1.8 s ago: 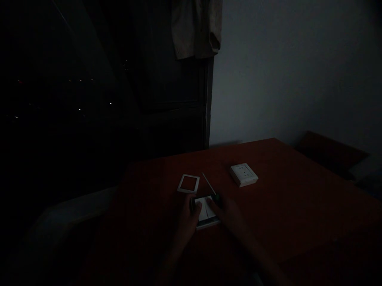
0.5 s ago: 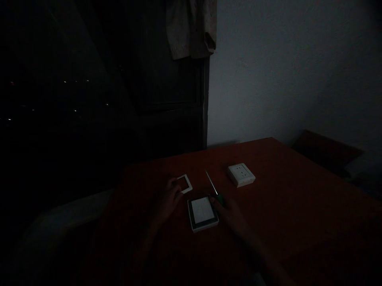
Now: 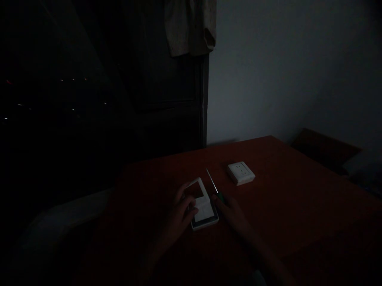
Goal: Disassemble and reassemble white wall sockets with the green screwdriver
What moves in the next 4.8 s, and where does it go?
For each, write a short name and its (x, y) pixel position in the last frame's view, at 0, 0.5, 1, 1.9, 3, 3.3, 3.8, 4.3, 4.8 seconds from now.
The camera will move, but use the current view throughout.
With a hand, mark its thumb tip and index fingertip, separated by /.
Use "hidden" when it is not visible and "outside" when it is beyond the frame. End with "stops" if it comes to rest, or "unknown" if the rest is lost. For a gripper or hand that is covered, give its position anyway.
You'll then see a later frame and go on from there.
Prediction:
green screwdriver: (218, 192) (219, 193) (218, 193) (216, 197) (219, 195) (236, 190) (254, 191) (245, 192) (239, 190)
white wall switch body: (204, 212) (206, 210) (205, 210) (204, 211) (206, 210) (216, 187) (225, 177) stops
white square cover frame: (196, 193) (205, 209) (205, 208) (204, 209) (206, 208) (216, 186) (225, 175) stops
left hand: (194, 209)/(196, 209) (202, 227)/(207, 214) (198, 227)/(204, 201) (203, 224)/(198, 197) (201, 224)/(198, 196) (216, 200)/(211, 177) (225, 187)/(219, 168) (207, 186)/(205, 172) (204, 207)/(206, 193)
right hand: (215, 196)/(212, 202) (215, 196)/(214, 204) (213, 198)/(212, 203) (211, 206)/(211, 199) (216, 202)/(215, 204) (235, 193)/(229, 196) (259, 195)/(252, 191) (251, 195)/(242, 189) (248, 192)/(238, 186)

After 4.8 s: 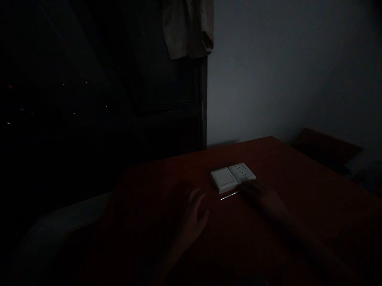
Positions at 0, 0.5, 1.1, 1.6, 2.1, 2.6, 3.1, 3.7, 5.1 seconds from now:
left hand: (204, 210)/(207, 195) (206, 213)/(209, 197) (198, 208)/(204, 201) (196, 211)/(199, 201) stops
right hand: (249, 194)/(239, 188) (248, 193)/(240, 187) (199, 201)/(196, 207) stops

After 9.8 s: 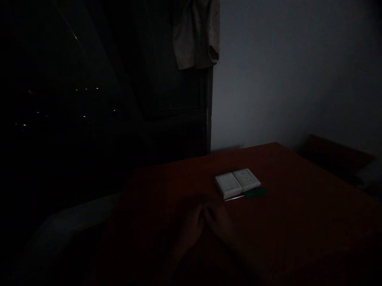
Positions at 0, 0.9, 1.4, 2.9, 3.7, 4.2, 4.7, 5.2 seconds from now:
left hand: (200, 215)/(205, 206) (201, 215)/(206, 207) (201, 215)/(207, 206) (201, 215)/(206, 206) (200, 215)/(204, 206) (200, 215)/(205, 206) (202, 215)/(205, 207) (206, 213)/(210, 214)
right hand: (205, 208)/(201, 213) (205, 208)/(200, 213) (204, 207)/(200, 213) (205, 208)/(201, 213) (204, 208)/(201, 214) (205, 208)/(200, 213) (206, 209)/(202, 214) (258, 202)/(249, 193)

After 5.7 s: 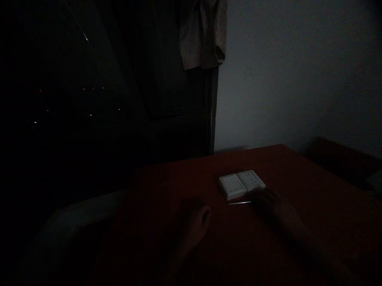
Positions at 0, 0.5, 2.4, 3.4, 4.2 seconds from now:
green screwdriver: (253, 201) (256, 199) (233, 187) (232, 240) (221, 231)
white wall switch body: (232, 187) (232, 187) (199, 205) stops
white square cover frame: (232, 184) (232, 184) (199, 203) stops
white five-hole wall socket: (251, 181) (251, 181) (218, 197) stops
left hand: (210, 213)/(213, 214) (209, 213)/(213, 214) (199, 220)/(193, 193) (201, 217)/(198, 193) (202, 218)/(199, 193)
right hand: (261, 205)/(252, 197) (265, 207)/(258, 203) (231, 195)/(230, 193) (245, 262)/(233, 235) (227, 232)/(220, 233)

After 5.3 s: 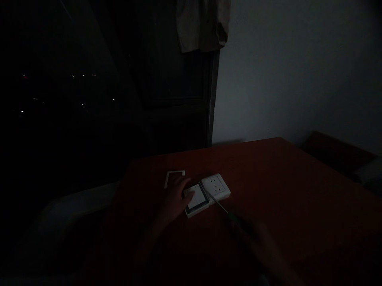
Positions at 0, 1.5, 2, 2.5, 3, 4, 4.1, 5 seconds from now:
green screwdriver: (229, 214) (229, 196) (227, 199) (234, 209) (232, 213) hidden hidden (224, 217)
white wall switch body: (196, 200) (197, 215) stops
small white rocker cover: hidden (199, 212) (199, 211) (199, 211) (176, 190) (179, 182) stops
left hand: (191, 192)/(193, 179) (199, 223)/(198, 199) (198, 223)/(198, 199) (199, 224)/(199, 199) (179, 195)/(178, 182) (189, 225)/(190, 200) stops
right hand: (234, 223)/(227, 212) (231, 200)/(237, 205) (234, 204)/(234, 206) (235, 210)/(232, 211) (235, 214)/(230, 214) unknown

